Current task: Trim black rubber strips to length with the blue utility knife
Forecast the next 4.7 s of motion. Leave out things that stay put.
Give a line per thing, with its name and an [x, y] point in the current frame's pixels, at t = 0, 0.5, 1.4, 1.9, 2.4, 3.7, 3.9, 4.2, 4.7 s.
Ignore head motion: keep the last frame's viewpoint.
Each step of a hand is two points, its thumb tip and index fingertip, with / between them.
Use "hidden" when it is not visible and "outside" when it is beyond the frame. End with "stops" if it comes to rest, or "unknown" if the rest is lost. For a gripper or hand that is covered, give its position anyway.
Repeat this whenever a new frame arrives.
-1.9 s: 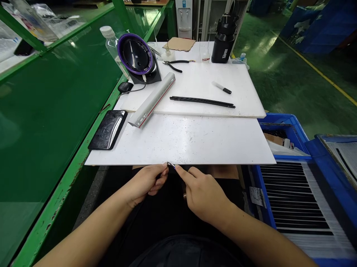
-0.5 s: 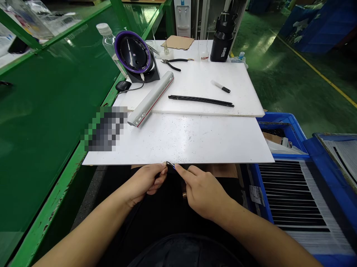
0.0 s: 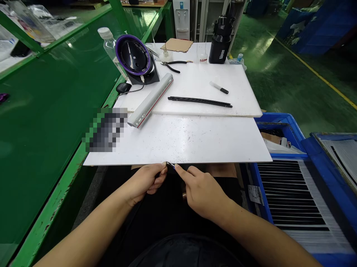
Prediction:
blue utility knife: [176, 168] [175, 168] [175, 169] [176, 169] [176, 169] [177, 168] [184, 169] [188, 169] [184, 169]
black rubber strip: [158, 175] [158, 175] [157, 176] [156, 175] [156, 175] [153, 182] [152, 185] [149, 188] [147, 190]
left hand: [167, 163]/[163, 175] [168, 163]/[163, 174] [167, 163]/[164, 174] [167, 164]/[160, 174] [167, 163]/[160, 174] [166, 168]/[161, 180] [164, 169]/[163, 186] [162, 170]/[162, 187] [162, 165]/[164, 177]
right hand: [188, 184]/[175, 166] [188, 187]/[175, 166] [188, 185]/[174, 166] [188, 184]/[175, 166] [189, 187]/[175, 167] [189, 184]/[176, 165] [193, 177]/[180, 162] [197, 178]/[183, 158] [189, 176]/[180, 160]

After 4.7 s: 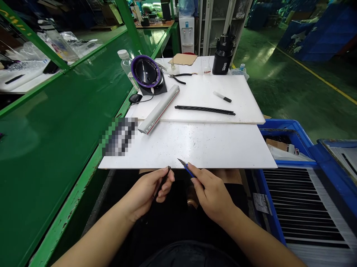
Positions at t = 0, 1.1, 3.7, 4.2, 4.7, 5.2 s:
blue utility knife: [191, 173] [179, 173] hidden hidden [206, 184] [185, 173]
black rubber strip: [157, 192] [152, 201] hidden hidden [145, 207] [154, 193]
right hand: [195, 180]/[187, 164] [192, 186]/[179, 169] unknown

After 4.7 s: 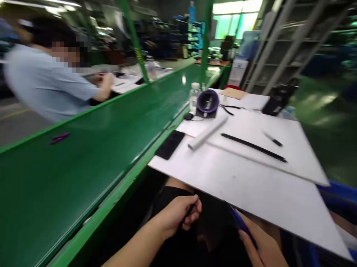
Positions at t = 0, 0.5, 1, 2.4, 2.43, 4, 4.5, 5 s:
blue utility knife: [241, 224] [218, 200] [212, 198] [248, 182] stops
black rubber strip: [185, 217] [194, 208] [197, 204] [217, 203] [217, 204] [266, 206] [281, 215] [278, 204]
left hand: [199, 196]/[200, 211] [212, 188]/[207, 198] [212, 187]/[207, 197] [237, 187]/[242, 196] [237, 187]/[242, 198] unknown
right hand: [238, 233]/[234, 208] [230, 210]/[219, 191] [228, 214]/[216, 193] [264, 198]/[254, 190] [262, 199]/[252, 190] [341, 260]/[319, 218] [305, 218]/[292, 207] [347, 208]/[336, 202]

